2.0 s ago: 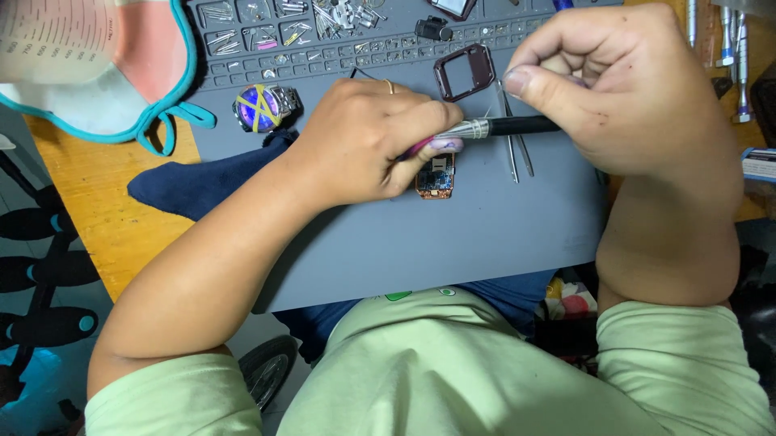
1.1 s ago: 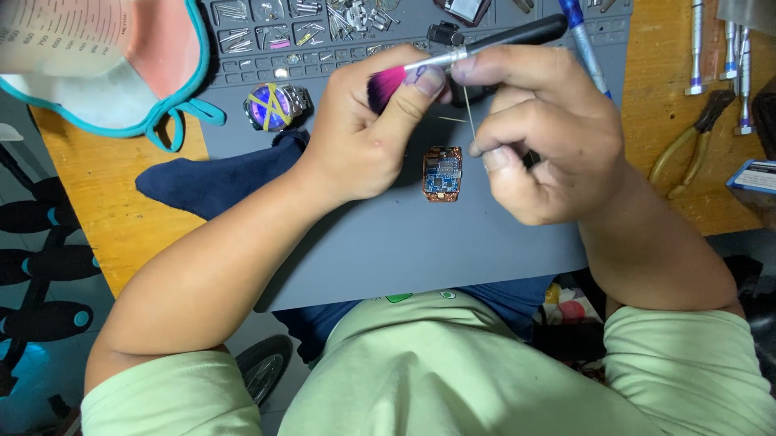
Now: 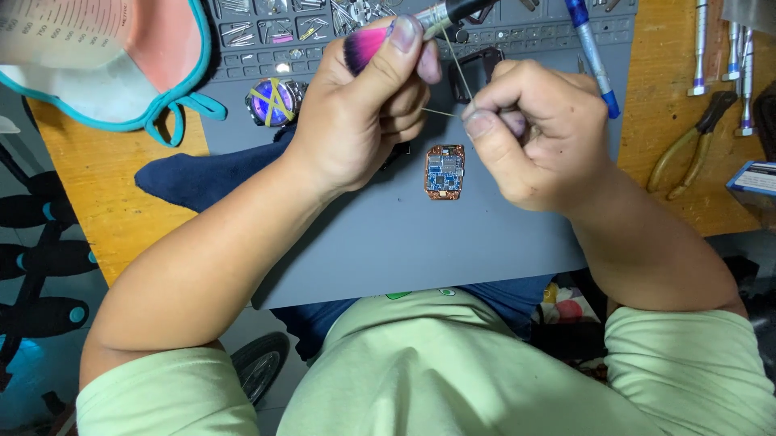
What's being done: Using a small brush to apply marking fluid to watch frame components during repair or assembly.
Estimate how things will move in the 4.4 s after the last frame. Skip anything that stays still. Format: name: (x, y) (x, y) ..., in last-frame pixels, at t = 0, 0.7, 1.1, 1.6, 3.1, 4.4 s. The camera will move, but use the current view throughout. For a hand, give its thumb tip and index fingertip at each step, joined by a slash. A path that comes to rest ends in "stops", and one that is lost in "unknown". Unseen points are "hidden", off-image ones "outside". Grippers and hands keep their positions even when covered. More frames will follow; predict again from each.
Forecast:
pink-bristled brush with black handle: (444, 15) (485, 157) (469, 78) (470, 56) (460, 65) (466, 120)
thin yellowish rubber band: (462, 80) (494, 137) (468, 111) (451, 111) (453, 127) (467, 130)
left hand: (407, 28)/(432, 81) (472, 150)/(449, 182) (457, 80)/(430, 125) (429, 59)/(442, 113) (420, 66)/(425, 117) (459, 105)/(433, 151)
right hand: (473, 110)/(478, 120) (509, 113)/(510, 134) (491, 99)/(485, 99) (468, 91)/(461, 83) (469, 94)/(479, 103) (492, 128)/(477, 59)

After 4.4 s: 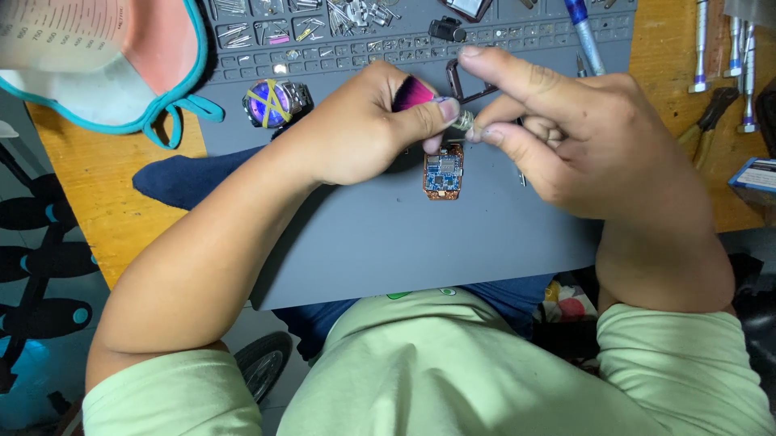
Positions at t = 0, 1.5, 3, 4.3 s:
pink-bristled brush with black handle: (463, 120) (462, 39) (456, 72) (459, 110)
thin yellowish rubber band: (464, 130) (457, 70) (452, 121) (471, 139)
left hand: (456, 104)/(431, 151) (419, 39)/(436, 95) (443, 65)/(400, 113) (451, 89)/(413, 141)
right hand: (491, 128)/(474, 58) (458, 124)/(453, 124) (481, 115)/(466, 93) (525, 142)/(511, 16)

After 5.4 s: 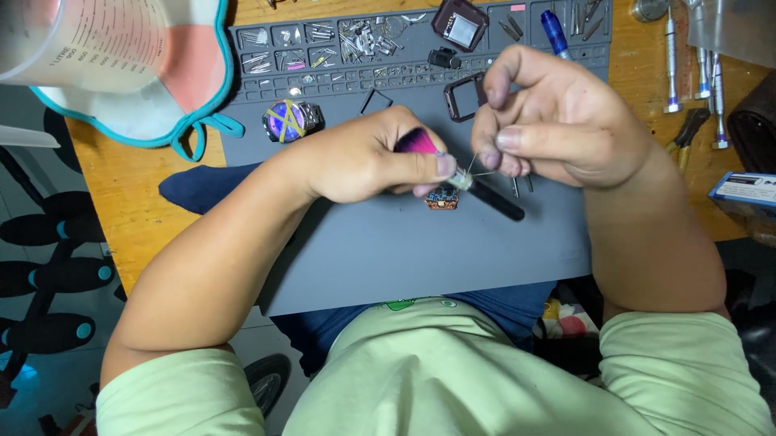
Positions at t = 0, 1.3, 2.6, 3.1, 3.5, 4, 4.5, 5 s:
pink-bristled brush with black handle: (463, 180) (461, 118) (468, 97) (471, 85) (459, 70) (478, 88) (492, 100) (456, 135)
thin yellowish rubber band: (473, 170) (462, 135) (465, 134) (456, 132) (462, 93) (469, 95) (486, 103) (448, 115)
left hand: (455, 167)/(415, 198) (450, 108)/(415, 139) (448, 104)/(430, 121) (445, 103)/(433, 106) (422, 79)/(441, 111) (444, 95)/(445, 133) (422, 104)/(459, 119) (436, 93)/(433, 95)
right hand: (501, 138)/(501, 109) (507, 129)/(505, 127) (503, 78)/(528, 73) (490, 107)/(508, 110) (469, 109)/(496, 100) (475, 98)/(470, 75) (500, 103)/(478, 92) (460, 144)/(444, 131)

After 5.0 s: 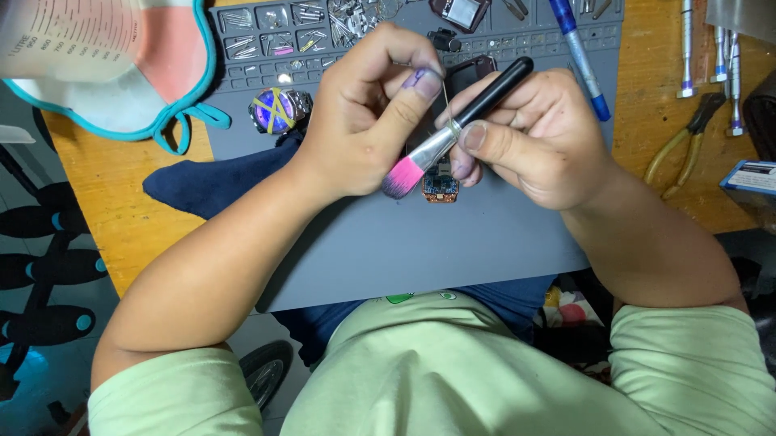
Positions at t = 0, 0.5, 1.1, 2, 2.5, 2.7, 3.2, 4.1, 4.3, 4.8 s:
pink-bristled brush with black handle: (457, 126) (460, 139) (482, 81) (481, 80) (457, 86) (458, 79) (443, 64) (462, 85) (462, 85) (463, 94)
thin yellowish rubber band: (447, 104) (450, 113) (475, 88) (475, 84) (455, 93) (455, 86) (452, 92) (460, 126) (470, 123) (468, 120)
left hand: (434, 80)/(432, 82) (430, 83)/(433, 80) (448, 129)/(440, 138) (435, 92)/(445, 101) (448, 96)/(448, 134) (441, 84)/(443, 128) (416, 59)/(421, 112) (446, 91)/(417, 119) stops
right hand: (461, 135)/(444, 121) (463, 147)/(446, 130) (488, 86)/(466, 83) (482, 83)/(461, 86) (464, 91)/(453, 78) (460, 92)/(459, 104) (460, 121)/(449, 119) (507, 75)/(483, 65) (521, 58)/(509, 60) (546, 50)/(529, 65)

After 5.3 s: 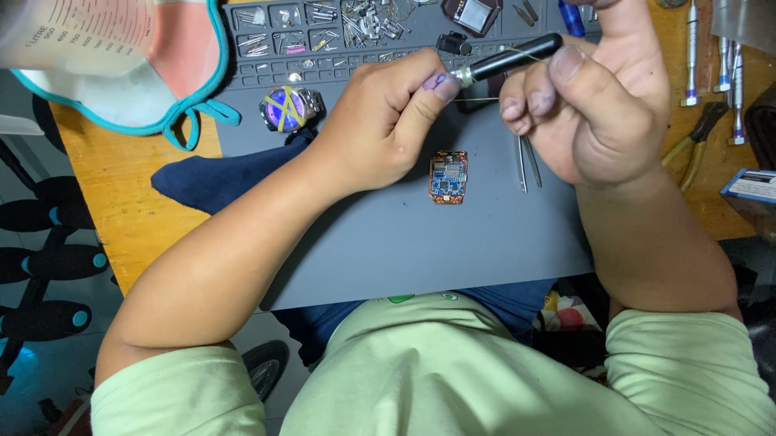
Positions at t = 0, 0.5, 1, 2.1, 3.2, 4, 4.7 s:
pink-bristled brush with black handle: (467, 76) (466, 80) (465, 85) (451, 49) (458, 189) (463, 116) (474, 109)
thin yellowish rubber band: (480, 99) (484, 96) (462, 93) (456, 71) (470, 182) (460, 118) (470, 112)
left hand: (450, 82)/(422, 108) (449, 87)/(423, 106) (446, 91)/(432, 111) (431, 62)/(447, 86) (453, 178)/(406, 199) (460, 97)/(405, 133) (461, 99)/(415, 132)
right hand: (562, 54)/outside (577, 35)/outside (472, 103)/(463, 100) (475, 83)/(469, 81) (507, 165)/(480, 179) (494, 186)/(471, 134) (508, 193)/(481, 130)

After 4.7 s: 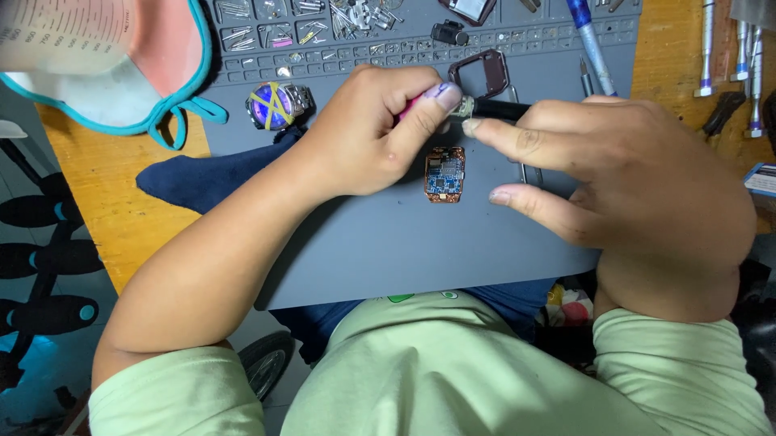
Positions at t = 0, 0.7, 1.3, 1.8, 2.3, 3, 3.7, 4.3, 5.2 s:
pink-bristled brush with black handle: (469, 107) (444, 70) (458, 154) (445, 143) (459, 131) (450, 150) (451, 143) (451, 92) (429, 41)
thin yellowish rubber band: (466, 109) (451, 112) (468, 138) (439, 142) (473, 146) (470, 179) (449, 146) (465, 119) (437, 82)
left hand: (455, 97)/(407, 131) (410, 53)/(422, 110) (448, 134)/(402, 173) (444, 117)/(412, 164) (452, 132)/(446, 152) (441, 164)/(427, 179) (438, 155)/(430, 165) (436, 113)/(434, 103) (425, 62)/(445, 58)
right hand: (506, 194)/(479, 128) (474, 134)/(462, 92) (560, 133)/(519, 19) (493, 180)/(513, 13) (512, 119)/(517, 7) (551, 156)/outside (536, 170)/(528, 40) (492, 144)/(502, 72) (458, 124)/(443, 123)

